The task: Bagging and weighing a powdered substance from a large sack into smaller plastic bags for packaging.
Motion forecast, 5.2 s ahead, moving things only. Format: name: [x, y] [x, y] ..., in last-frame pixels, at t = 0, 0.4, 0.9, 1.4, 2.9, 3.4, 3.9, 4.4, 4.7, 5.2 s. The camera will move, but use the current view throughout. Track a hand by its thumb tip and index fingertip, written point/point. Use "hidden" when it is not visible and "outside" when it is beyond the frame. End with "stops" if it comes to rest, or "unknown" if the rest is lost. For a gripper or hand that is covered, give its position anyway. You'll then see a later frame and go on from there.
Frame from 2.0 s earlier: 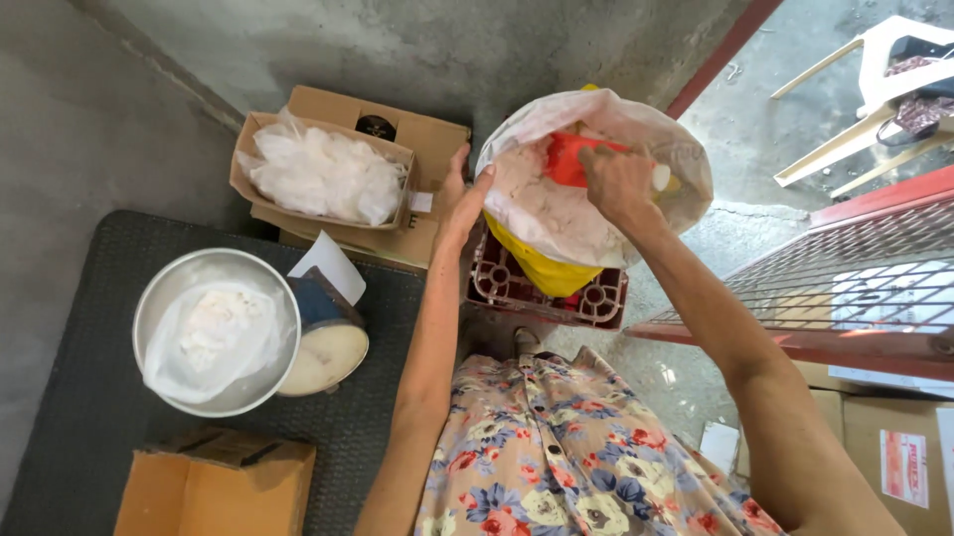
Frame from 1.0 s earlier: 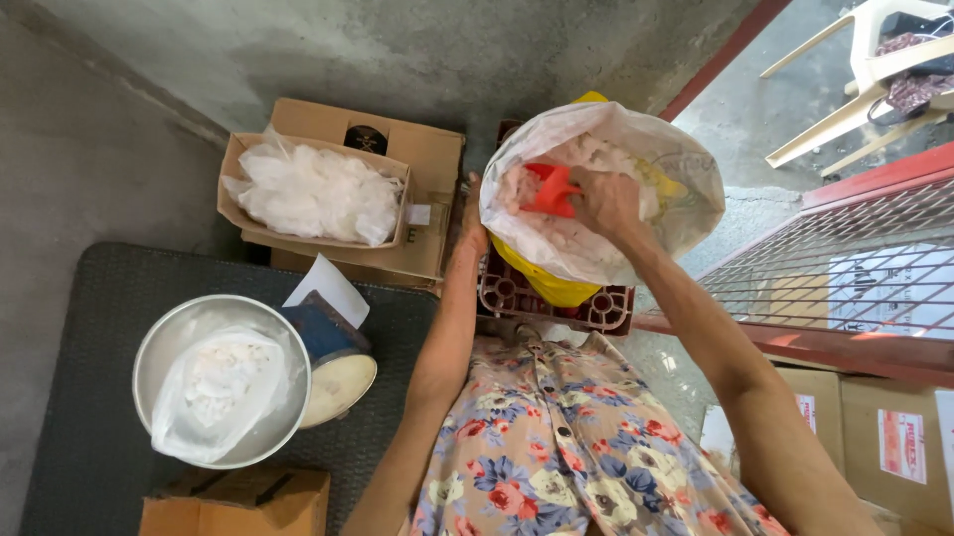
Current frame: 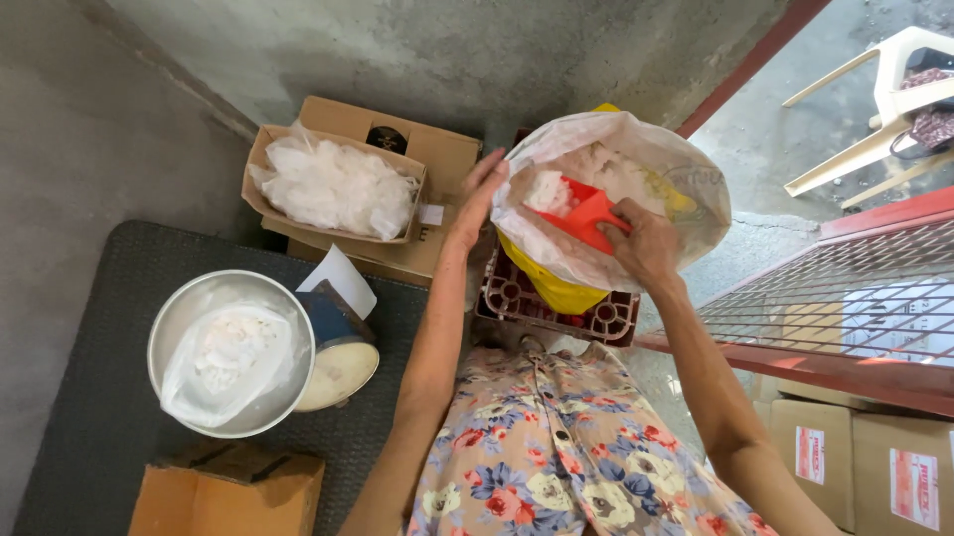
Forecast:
red plastic scoop: [581, 213] [563, 200] [579, 215] [581, 218] [175, 393] [156, 394] [143, 408] [142, 417] [161, 383] [155, 394]
clear plastic bag of white powder: [228, 360] [228, 360] [228, 360] [228, 360] [192, 364] [187, 372] [192, 374] [199, 376] [191, 372] [187, 369]
left hand: [492, 165]/[498, 150] [496, 177]/[489, 160] [497, 200]/[481, 178] [466, 248]/[457, 227] [107, 405]/[114, 392] [93, 411]/[112, 390] [96, 408]/[114, 388] [98, 408]/[115, 392] [100, 409]/[118, 392] [107, 404]/[124, 385]
right hand: [599, 225]/[613, 212] [579, 210]/[594, 200] [596, 232]/[611, 224] [606, 234]/[620, 229] [197, 380]/[180, 360] [175, 382]/[153, 365] [171, 394]/[147, 383] [163, 404]/[140, 393] [181, 371]/[153, 361] [180, 381]/[163, 368]

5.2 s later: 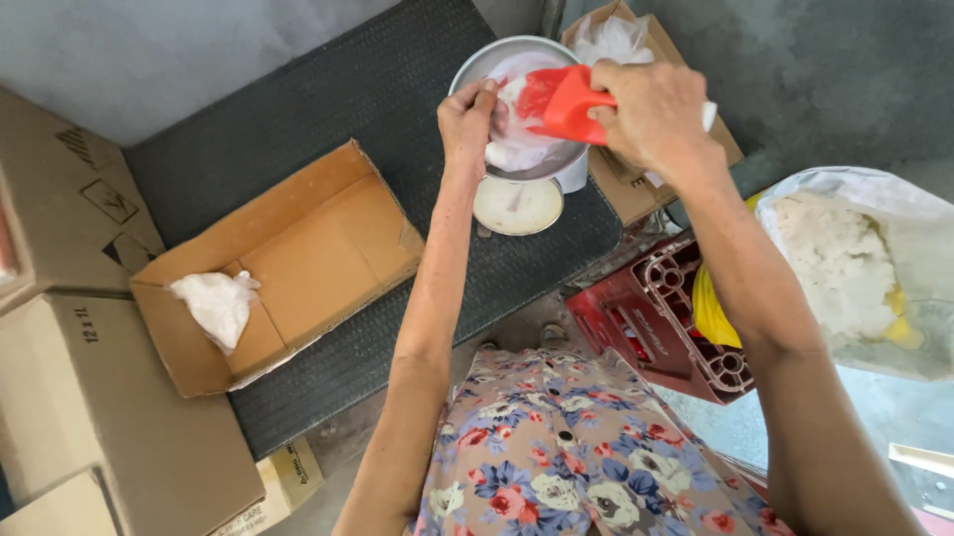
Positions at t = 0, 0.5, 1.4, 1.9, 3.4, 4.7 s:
red plastic scoop: [568, 104] [598, 116] [951, 323] [905, 319] [867, 264] [932, 273]
clear plastic bag of white powder: [517, 119] [521, 119] [578, 111] stops
left hand: [492, 84]/[505, 84] [491, 94]/[491, 81] [764, 165]/[786, 134] [850, 269]/[827, 208] [815, 195]/[818, 223] [763, 235]/[776, 220]
right hand: [591, 112]/[600, 91] [630, 123]/[642, 98] outside [933, 342]/[934, 341] [874, 284]/[892, 279] [946, 313]/outside

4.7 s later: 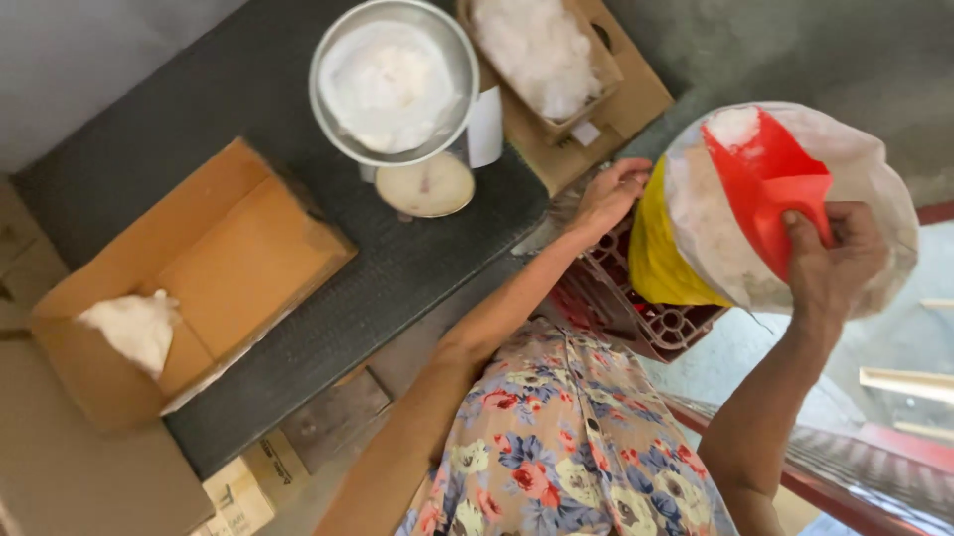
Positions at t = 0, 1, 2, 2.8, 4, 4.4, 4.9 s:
red plastic scoop: [772, 186] [389, 110] [362, 91] [753, 171] [681, 255] stops
clear plastic bag of white powder: [389, 85] [366, 93] [356, 100] [363, 110] [363, 110] [378, 127] [389, 112]
left hand: [637, 181]/[646, 163] [328, 100]/[304, 87] [321, 100]/[308, 82] [457, 134]/[456, 123] [492, 185]/[457, 145] [326, 125]/[273, 103] [335, 98]/[343, 94]
right hand: [790, 220]/[806, 218] [464, 104]/[475, 87] [440, 91]/[449, 73] [783, 198]/[803, 196] [557, 145]/[558, 114] [401, 97]/[417, 43] [385, 59]/[390, 66]

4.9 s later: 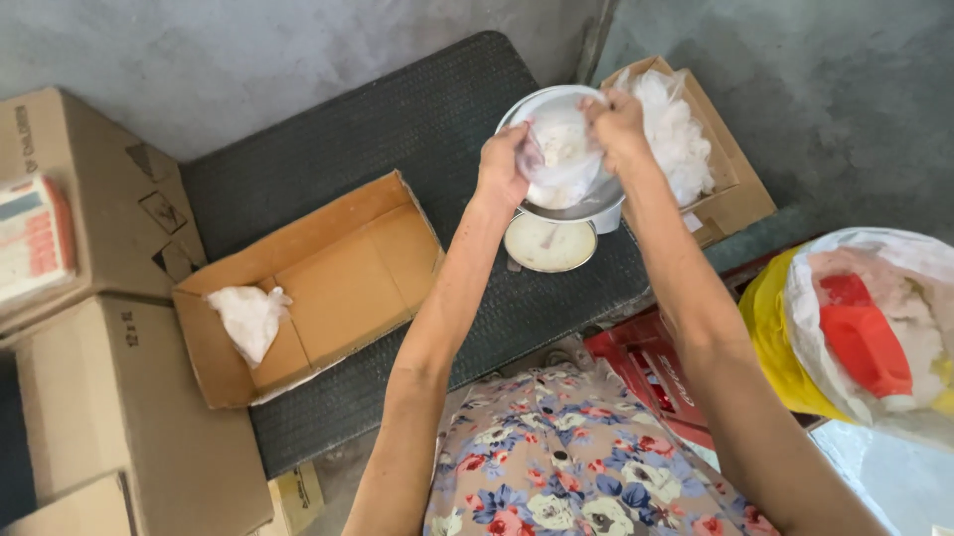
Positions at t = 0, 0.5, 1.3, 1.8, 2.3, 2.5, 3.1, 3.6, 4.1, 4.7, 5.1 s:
clear plastic bag of white powder: [560, 149] [565, 130] [584, 145] [605, 149] [573, 176] [567, 179] [582, 174] [573, 173] [579, 173] [587, 176] [573, 182]
left hand: [524, 124]/[532, 123] [534, 119]/[541, 114] [520, 89]/[517, 79] [582, 74]/[579, 56] [593, 135]/[581, 79] [556, 205]/[526, 126] [582, 191]/[587, 168] [561, 181]/[580, 164] [590, 204]/[575, 171] [568, 180]/[569, 166] [565, 185]/[568, 164]
right hand: [579, 104]/[579, 111] [577, 63]/[580, 67] [704, 37]/[701, 25] [580, 217]/[591, 139] [558, 168]/[563, 149] [552, 160]/[554, 143] [545, 102]/[560, 90] [579, 78]/[591, 71] [623, 40]/[636, 43] [754, 43]/[760, 33] [580, 191]/[567, 129]

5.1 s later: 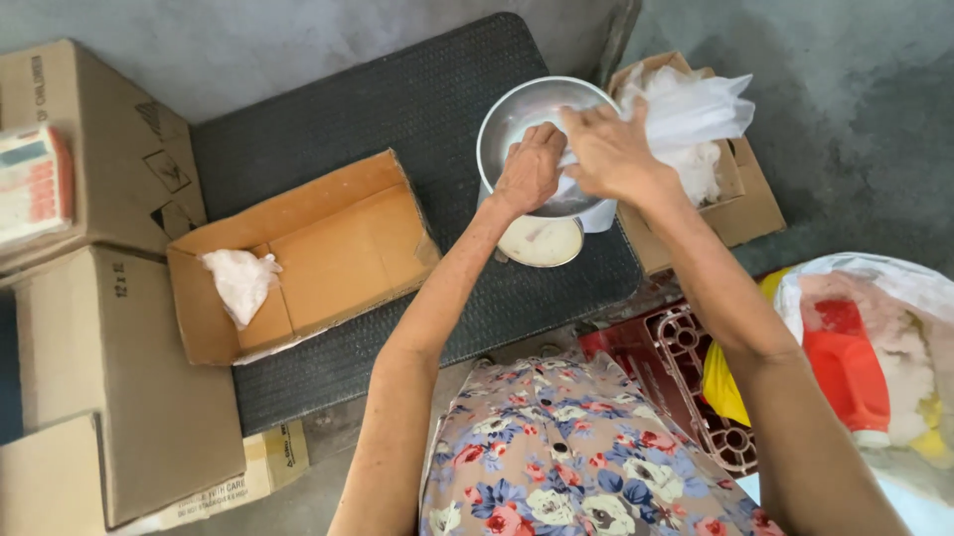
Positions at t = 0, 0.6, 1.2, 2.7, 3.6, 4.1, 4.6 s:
clear plastic bag of white powder: [566, 164] [546, 179] [551, 183] [542, 182] [557, 167] [546, 176] [553, 185]
left hand: [558, 167]/[563, 145] [569, 177]/[555, 143] [564, 168]/[563, 161] [528, 141]/[527, 144] [533, 161]/[538, 164] [538, 169]/[539, 160] [541, 168]/[548, 165]
right hand: [570, 173]/[563, 108] [548, 123]/[561, 123] [599, 126]/[608, 121] [573, 150]/[579, 155] [547, 189]/[544, 168] [547, 167]/[553, 163] [554, 164]/[555, 161]

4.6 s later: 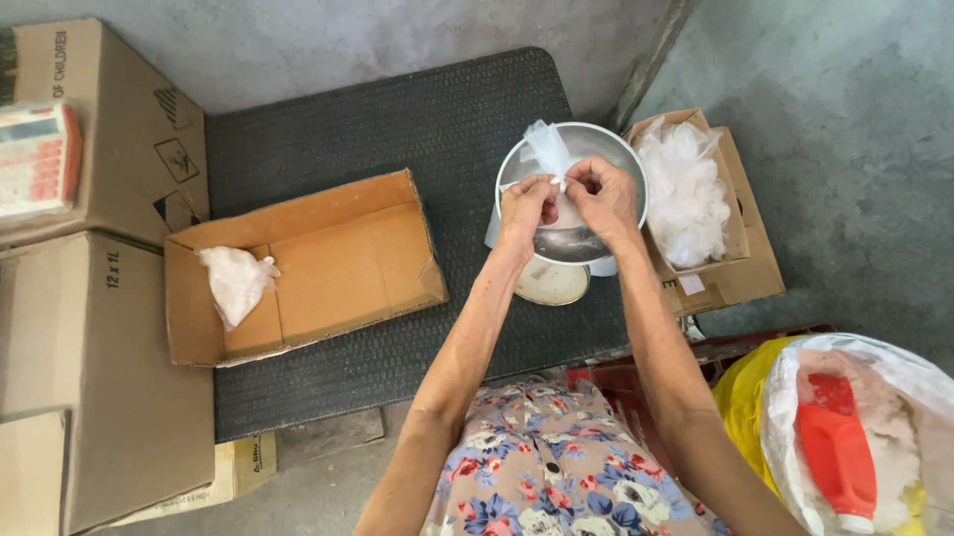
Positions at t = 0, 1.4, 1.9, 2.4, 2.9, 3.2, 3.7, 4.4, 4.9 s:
clear plastic bag of white powder: [563, 203] [579, 207] [589, 204] [577, 206] [516, 223] [429, 259] [313, 301] [224, 300] [222, 332]
left hand: [553, 185]/[560, 182] [561, 181]/[566, 181] [572, 193]/[567, 184] [560, 189]/[549, 177] [508, 238]/[489, 189] [417, 238]/[421, 224] [297, 293]/[302, 285] [231, 307]/[225, 303] [256, 262]/[295, 225]
right hand: [567, 183]/[569, 180] [575, 183]/[579, 180] [595, 172]/[600, 161] [572, 191]/[575, 175] [539, 186]/[546, 175] [447, 236]/[448, 231] [329, 272]/[326, 268] [248, 278]/[244, 269] [293, 269]/[279, 237]

